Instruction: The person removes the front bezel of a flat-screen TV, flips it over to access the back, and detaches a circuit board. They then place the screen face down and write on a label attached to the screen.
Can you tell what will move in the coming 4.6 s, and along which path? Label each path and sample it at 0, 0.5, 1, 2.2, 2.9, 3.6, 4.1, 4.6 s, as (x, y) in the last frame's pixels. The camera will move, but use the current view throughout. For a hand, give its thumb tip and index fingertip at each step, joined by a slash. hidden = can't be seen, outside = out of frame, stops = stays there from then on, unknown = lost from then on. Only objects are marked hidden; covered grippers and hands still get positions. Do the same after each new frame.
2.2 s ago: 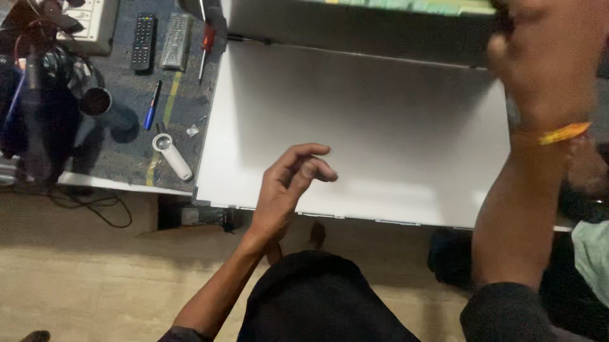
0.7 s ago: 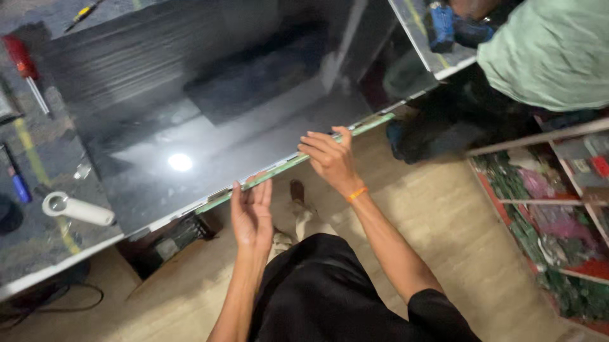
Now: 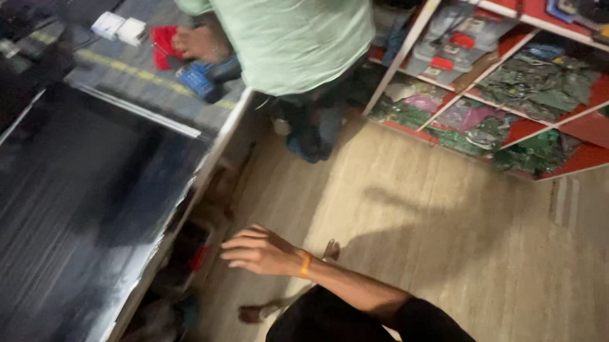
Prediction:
small white label: hidden hidden hidden (403, 102) (129, 209) (57, 254) (50, 248) (24, 268)
left hand: (136, 311)/(146, 307) (344, 179)/(337, 179) outside (393, 91)/(388, 88) (170, 248)/(165, 249) (33, 287)/(30, 287) (91, 265)/(59, 265) outside
right hand: (236, 267)/(229, 256) (402, 110)/(402, 105) outside (396, 105)/(393, 109) (133, 204)/(143, 202) (64, 239)/(77, 211) (93, 254)/(64, 246) (32, 325)/(22, 326)

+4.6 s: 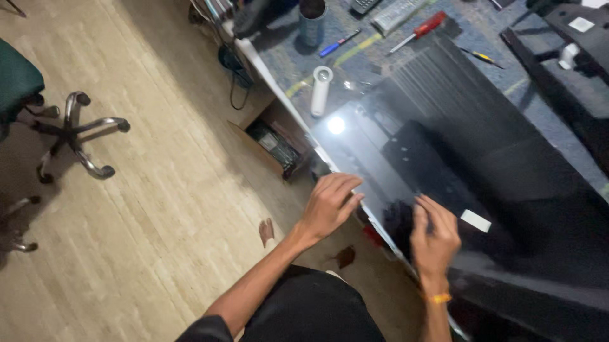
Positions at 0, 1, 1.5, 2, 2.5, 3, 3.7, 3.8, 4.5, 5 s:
black marker pen with blue end: (345, 40) (371, 186) outside (445, 261) (448, 264) (451, 265) (450, 266) stops
blue marker cap: (329, 49) (362, 145) (377, 189) (347, 95) (335, 91) stops
left hand: (362, 199)/(360, 182) (343, 181)/(363, 162) (404, 203)/(383, 201) (378, 106)/(368, 87) (367, 96)/(354, 85) stops
right hand: (419, 203)/(421, 194) (355, 167)/(360, 171) (595, 311)/(566, 292) (448, 238)/(459, 239) (445, 239)/(455, 240) (447, 238)/(457, 241) (449, 241)/(456, 242) (449, 242)/(456, 243) (451, 243)/(458, 243) (453, 246)/(461, 247)

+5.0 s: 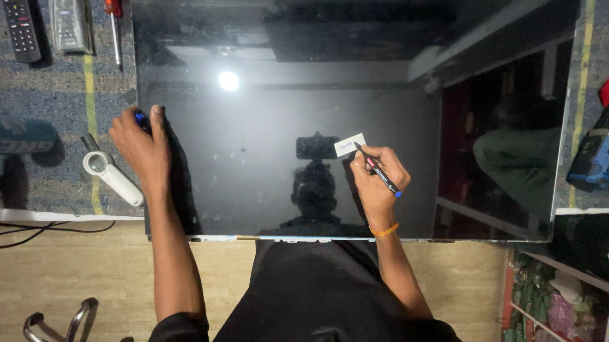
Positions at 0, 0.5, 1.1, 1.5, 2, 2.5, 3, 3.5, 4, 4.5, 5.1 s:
black marker pen with blue end: (379, 171) (384, 174) (382, 174) (385, 175) (383, 176) (382, 174) (387, 174) (390, 172) (405, 171) (382, 179) (382, 167)
blue marker cap: (140, 118) (141, 118) (140, 117) (140, 118) (139, 118) (139, 118) (139, 117) (140, 117) (246, 135) (328, 167) (305, 162)
left hand: (159, 108)/(138, 110) (159, 108)/(137, 110) (159, 108)/(138, 110) (159, 108)/(138, 110) (159, 108)/(137, 110) (159, 108)/(139, 112) (158, 109)/(139, 112) (158, 108)/(138, 110) (252, 135)/(253, 131) (336, 176)/(339, 163) (320, 167)/(314, 160)
right hand: (361, 152)/(366, 148) (362, 156)/(368, 152) (362, 157)/(365, 153) (362, 157)/(366, 153) (362, 157)/(366, 153) (362, 156)/(366, 151) (364, 155)/(368, 150) (369, 153)/(372, 149) (377, 151)/(381, 146) (352, 170)/(352, 165) (356, 150)/(361, 146)

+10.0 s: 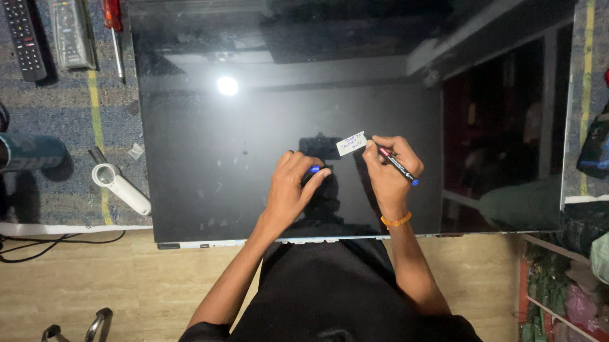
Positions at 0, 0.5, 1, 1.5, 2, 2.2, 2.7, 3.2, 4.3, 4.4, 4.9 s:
black LCD screen panel with green circuit strip: (353, 110) (353, 110) (353, 110) (353, 110) (353, 110) (353, 110) (353, 110) (353, 110) (351, 126) (347, 129) (343, 136)
black marker pen with blue end: (393, 161) (374, 177) (345, 169) (320, 187) (109, 77) (104, 98) (114, 102) stops
blue marker cap: (315, 170) (315, 161) (298, 172) (201, 138) (108, 105) (113, 112) (123, 129) stops
left hand: (328, 172)/(319, 164) (310, 157)/(320, 155) (308, 168)/(314, 165) (305, 156)/(307, 170) (114, 103)/(108, 103) (113, 102)/(94, 104) (221, 202)/(224, 189) (264, 224)/(276, 215) (227, 217)/(246, 198) (229, 219)/(246, 198) (219, 233)/(241, 208)
right hand: (368, 141)/(374, 139) (355, 163)/(350, 163) (316, 167)/(317, 152) (328, 170)/(302, 143) (356, 138)/(350, 130) (342, 161)/(342, 152) (338, 184)/(338, 177) (358, 249)/(358, 239) (473, 204)/(446, 187) (472, 204)/(446, 188) (462, 212)/(444, 199)

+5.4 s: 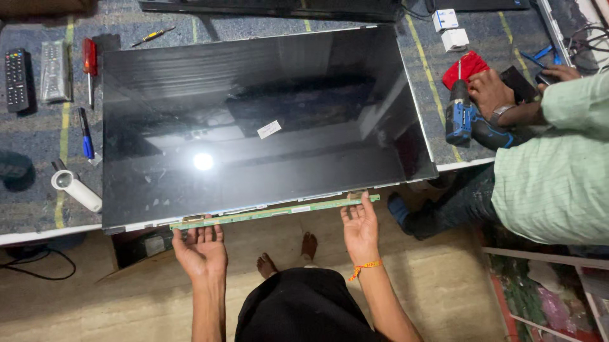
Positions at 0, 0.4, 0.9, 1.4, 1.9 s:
black LCD screen panel with green circuit strip: (262, 123) (263, 121) (262, 119) (259, 113) (250, 85)
left hand: (174, 232)/(191, 219) (176, 230)/(190, 220) (175, 223)/(186, 216) (151, 221)/(176, 205) (85, 189)/(131, 147)
right hand: (366, 196)/(363, 193) (369, 194)/(362, 192) (374, 191)/(363, 186) (389, 183)/(375, 181) (316, 189)/(327, 170)

